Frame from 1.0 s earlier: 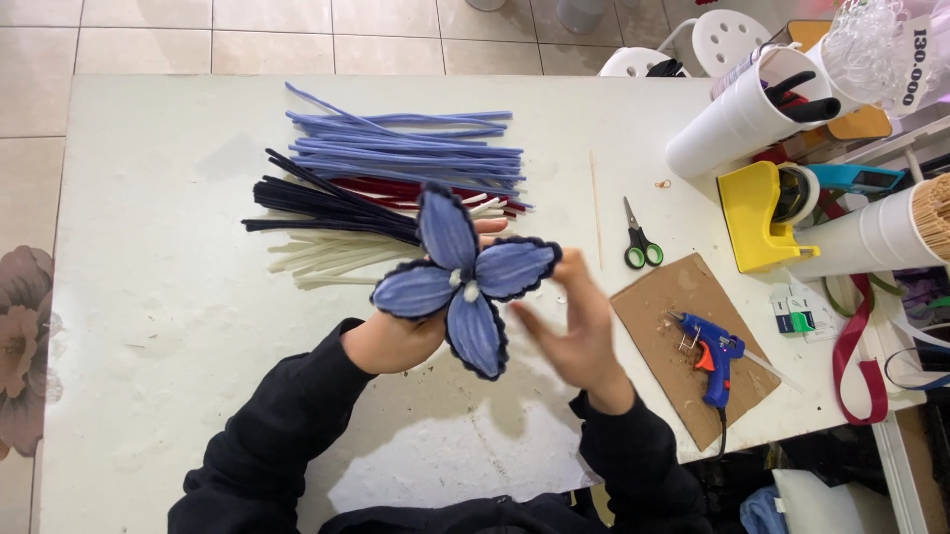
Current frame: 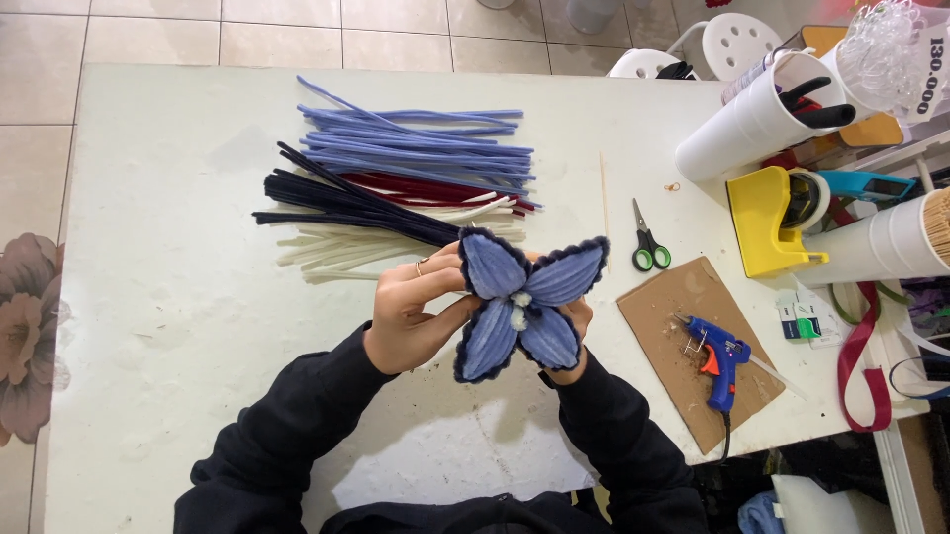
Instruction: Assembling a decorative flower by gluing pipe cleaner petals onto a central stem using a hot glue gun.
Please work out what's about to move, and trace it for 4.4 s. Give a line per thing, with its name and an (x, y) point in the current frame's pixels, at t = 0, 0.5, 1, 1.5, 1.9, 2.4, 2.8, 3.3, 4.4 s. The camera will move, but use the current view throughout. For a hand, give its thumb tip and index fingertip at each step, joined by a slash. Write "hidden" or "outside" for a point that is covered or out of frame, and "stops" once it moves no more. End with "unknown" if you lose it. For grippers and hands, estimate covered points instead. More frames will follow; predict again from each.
left hand: (488, 297)/(490, 293) (495, 300)/(492, 240) (493, 321)/(493, 286) (490, 326)/(501, 216) (496, 312)/(503, 290) (512, 309)/(521, 285) (502, 316)/(509, 305) (494, 314)/(508, 285) (483, 312)/(492, 306)
right hand: (572, 272)/(534, 244) (560, 296)/(553, 266) (566, 291)/(558, 263) (567, 295)/(558, 269) (561, 295)/(550, 270) (553, 291)/(540, 268) (552, 293)/(536, 272) (559, 286)/(538, 266) (572, 267)/(550, 262)

